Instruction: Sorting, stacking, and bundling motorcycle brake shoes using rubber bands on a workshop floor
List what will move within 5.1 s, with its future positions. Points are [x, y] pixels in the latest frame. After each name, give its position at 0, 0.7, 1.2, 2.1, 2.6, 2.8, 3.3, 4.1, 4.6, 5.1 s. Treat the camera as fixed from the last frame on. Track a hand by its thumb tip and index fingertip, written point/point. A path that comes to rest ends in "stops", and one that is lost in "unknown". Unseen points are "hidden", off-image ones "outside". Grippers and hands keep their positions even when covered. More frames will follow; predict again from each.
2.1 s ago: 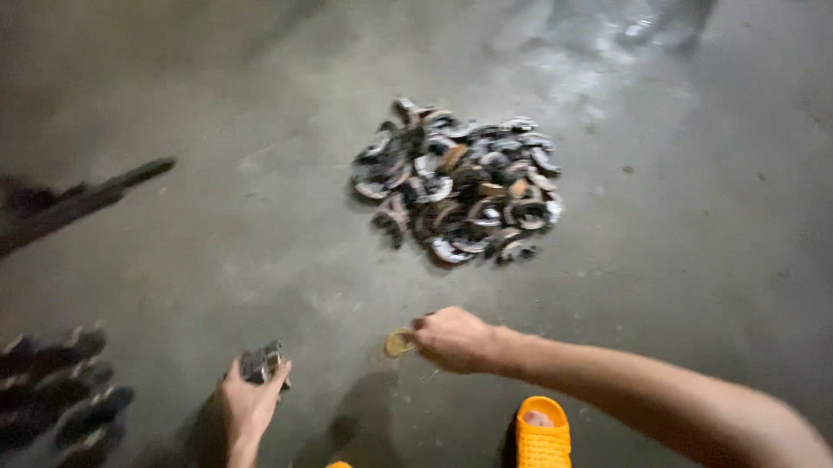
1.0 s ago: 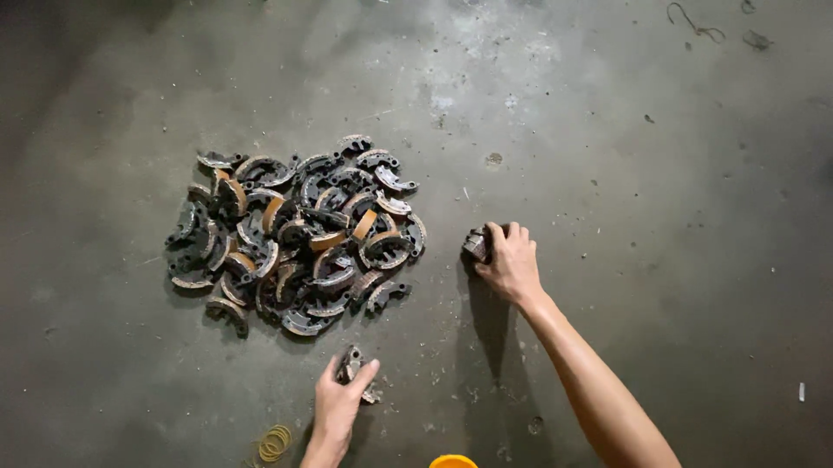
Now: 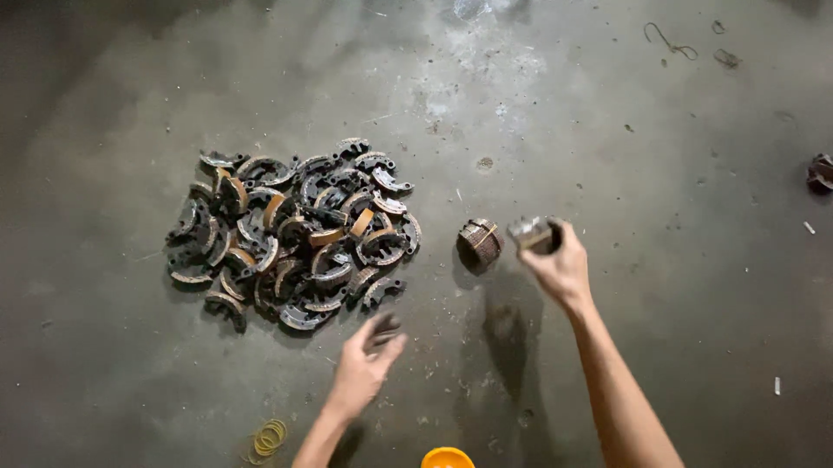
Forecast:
rubber-banded bundle of brake shoes: [534, 235] [475, 211] stops
curved metal brake shoe: [383, 290] [383, 290] [383, 290] [383, 290] [383, 290] [383, 290] [383, 290] [383, 290] [362, 291] [192, 367]
left hand: [405, 343]/[397, 316] [242, 361]/[242, 346] [123, 413]/[116, 404] [244, 457]/[246, 435] [171, 467]/[174, 440] outside/[138, 442] [152, 426]/[150, 405] [169, 436]/[169, 413] [154, 451]/[155, 436] [198, 458]/[144, 418]
right hand: [515, 256]/[546, 224] [493, 335]/[493, 315] [294, 391]/[284, 378] [277, 423]/[280, 408] [325, 441]/[324, 423] [329, 438]/[325, 423] [391, 356]/[390, 345] [407, 261]/[401, 250] [378, 296]/[370, 270] [225, 346]/[218, 340]

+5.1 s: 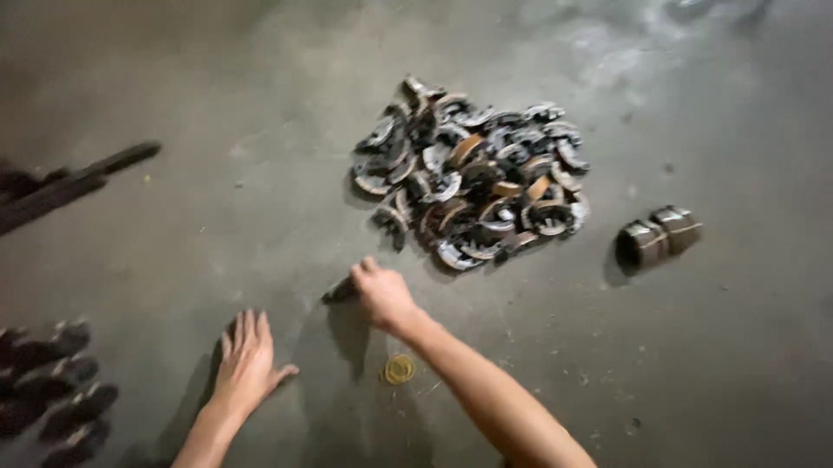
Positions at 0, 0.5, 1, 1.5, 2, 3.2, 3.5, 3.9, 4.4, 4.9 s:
curved metal brake shoe: [344, 291] [349, 308] [349, 308] [349, 308] [333, 317] [305, 317] [309, 312] [301, 310] [270, 313] [267, 302]
curved metal brake shoe: hidden hidden [579, 165] [569, 168] [445, 283] [311, 296] [310, 296] [299, 297] [276, 299] [291, 289]
curved metal brake shoe: hidden hidden hidden hidden hidden hidden hidden hidden [450, 197] [326, 236]
left hand: [292, 372]/[260, 317] [254, 345]/[241, 312] [288, 393]/[259, 336] [294, 385]/[265, 320] [329, 334]/[321, 301] [315, 325]/[305, 291] [303, 327]/[292, 295] [289, 327]/[281, 301] [273, 327]/[263, 301] [292, 320]/[269, 282]
right hand: [371, 283]/[367, 276] [597, 197]/[600, 180] [575, 180]/[581, 169] [552, 172]/[559, 178] [444, 291]/[445, 260] [425, 278]/[415, 260] [438, 233]/[440, 219] [507, 239]/[528, 226] [447, 202]/[454, 191] [331, 241]/[337, 224]

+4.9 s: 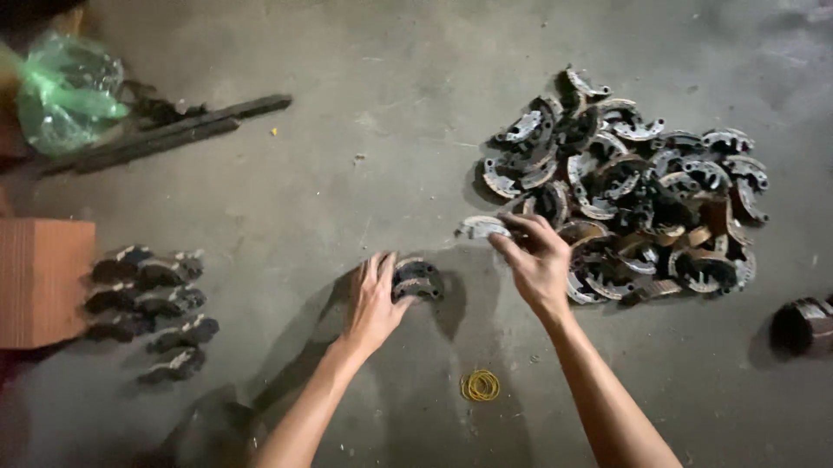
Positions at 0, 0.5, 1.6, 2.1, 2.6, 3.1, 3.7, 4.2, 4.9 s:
curved metal brake shoe: [416, 289] [407, 297] [442, 282] [437, 301] [439, 292] [441, 287] [435, 289] [430, 288] [440, 287]
curved metal brake shoe: [414, 269] [409, 277] [436, 257] [436, 276] [438, 267] [444, 263] [437, 267] [428, 263] [441, 265]
curved metal brake shoe: [483, 229] [407, 261] [435, 242] [432, 261] [433, 253] [435, 247] [425, 252] [416, 250] [428, 251]
curved metal brake shoe: [498, 182] [498, 182] [518, 159] [425, 243] [427, 228] stops
curved metal brake shoe: hidden hidden hidden [508, 184] [454, 191] [417, 210] stops
curved metal brake shoe: hidden hidden hidden hidden hidden [531, 147] [556, 143] stops
curved metal brake shoe: hidden hidden hidden hidden hidden hidden hidden [590, 106] [626, 146]
left hand: [411, 301]/[394, 257] [408, 307]/[396, 255] [436, 290]/[414, 249] [434, 303]/[417, 252] [438, 300]/[420, 258] [434, 293]/[421, 252] [423, 296]/[407, 253] [417, 295]/[401, 252] [424, 291]/[409, 252]
right hand: [488, 236]/[498, 217] [451, 248]/[450, 244] [504, 165]/[509, 149] [483, 223]/[481, 212] [461, 201]/[457, 176] [502, 167]/[508, 157] [577, 131]/[561, 109] [599, 84]/[615, 64] [695, 112]/[675, 115]

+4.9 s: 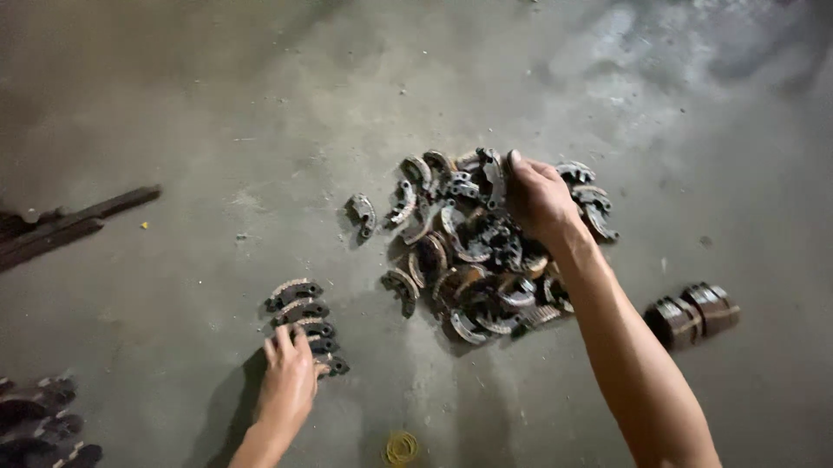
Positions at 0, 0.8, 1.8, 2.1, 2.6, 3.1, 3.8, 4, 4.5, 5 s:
curved metal brake shoe: [328, 365] [317, 379] [260, 411] [282, 416] [322, 426] [369, 437] [369, 437] [369, 437] [369, 437] [326, 420]
curved metal brake shoe: [320, 346] [309, 351] [281, 373] [287, 381] [297, 395] [309, 412] stops
curved metal brake shoe: [311, 329] [300, 333] [279, 355] [285, 368] [295, 394] stops
curved metal brake shoe: [301, 311] [301, 311] [277, 330] [274, 343] [269, 367] stops
curved metal brake shoe: [293, 292] [293, 292] [269, 310] [271, 330] [252, 347] stops
curved metal brake shoe: [492, 177] [497, 372] [339, 360] [409, 334] [426, 350] stops
curved metal brake shoe: hidden hidden hidden hidden hidden hidden hidden [492, 219] [472, 238] [433, 275]
left hand: [322, 365]/[299, 329] [310, 368]/[287, 335] [300, 385]/[295, 312] [323, 387]/[306, 313] [412, 280]/[414, 266] [471, 242]/[470, 241] [488, 244]/[488, 237] [523, 246]/[518, 231] [479, 236]/[482, 239] [423, 271]/[429, 285]
right hand: [510, 161]/[498, 164] [504, 386]/[497, 368] [368, 358]/[358, 349] [427, 336]/[416, 328] [474, 305]/[465, 278] [512, 334]/[503, 316] [564, 303]/[572, 284] [564, 307]/[573, 290] [586, 288]/[584, 278] [455, 307]/[459, 276]

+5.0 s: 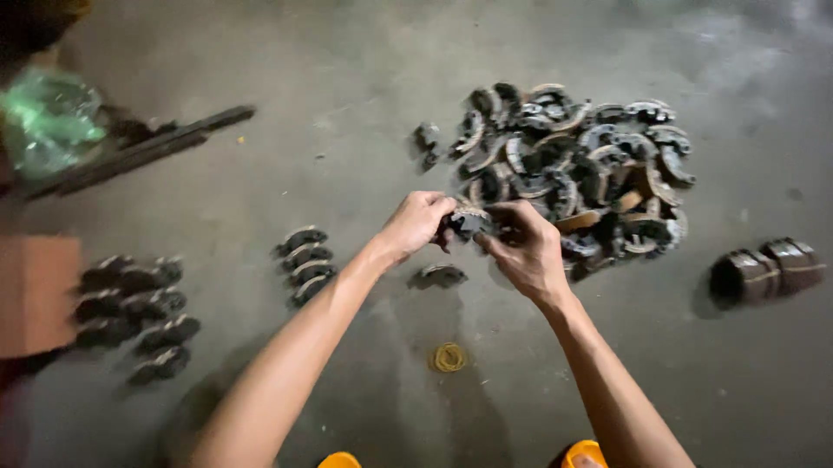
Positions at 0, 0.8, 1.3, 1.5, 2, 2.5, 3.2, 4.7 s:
curved metal brake shoe: [329, 279] [295, 265] [302, 282] [312, 288] [308, 295] [300, 295] [298, 294] hidden
curved metal brake shoe: [312, 290] [305, 255] [300, 267] [308, 272] [301, 277] [298, 277] [298, 276] hidden
curved metal brake shoe: [311, 273] [301, 237] [296, 250] [306, 254] [299, 260] [292, 259] [292, 258] [354, 308]
curved metal brake shoe: [307, 256] [307, 256] [288, 230] [298, 235] [295, 241] [285, 241] [286, 240] [358, 298]
curved metal brake shoe: [439, 276] [412, 256] [349, 285] stops
curved metal brake shoe: [466, 222] [459, 252] [406, 276] [424, 278] stops
curved metal brake shoe: hidden hidden hidden hidden [542, 201] [557, 213] [413, 250] [529, 326]
left hand: [455, 202]/[457, 217] [311, 276]/[302, 253] [310, 299]/[290, 245] [308, 299]/[290, 245] [306, 303]/[279, 244] [305, 299]/[282, 243] [307, 298]/[284, 238] [427, 326]/[431, 288]
right hand: [474, 238]/[487, 209] [426, 255]/[426, 239] [395, 278]/[394, 263] [493, 263]/[492, 252] [535, 219]/[535, 207] [550, 221]/[562, 195] [427, 275]/[418, 248] [630, 309]/[644, 297]

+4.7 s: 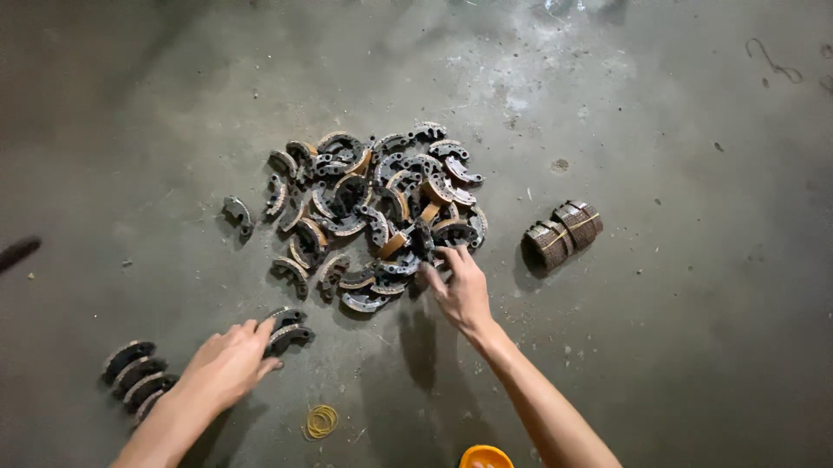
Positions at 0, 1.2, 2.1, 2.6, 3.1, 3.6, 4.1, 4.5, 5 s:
curved metal brake shoe: [448, 149] [448, 149] [448, 149] [448, 149] [448, 149] [448, 149] [448, 149] [448, 149] [441, 133]
left hand: [272, 362]/[267, 327] [241, 341]/[243, 316] [253, 348]/[252, 319] [269, 330]/[257, 312] [354, 305]/[349, 262] [357, 284]/[367, 251] [355, 297]/[372, 252] [354, 302]/[371, 256] [368, 292]/[375, 256]
right hand: [426, 265]/[436, 250] [420, 464]/[423, 452] [419, 434]/[415, 419] [419, 391]/[413, 377] [436, 368]/[434, 366] [397, 380]/[396, 374] [401, 376]/[399, 368] [473, 229]/[468, 220] [463, 155]/[463, 139]

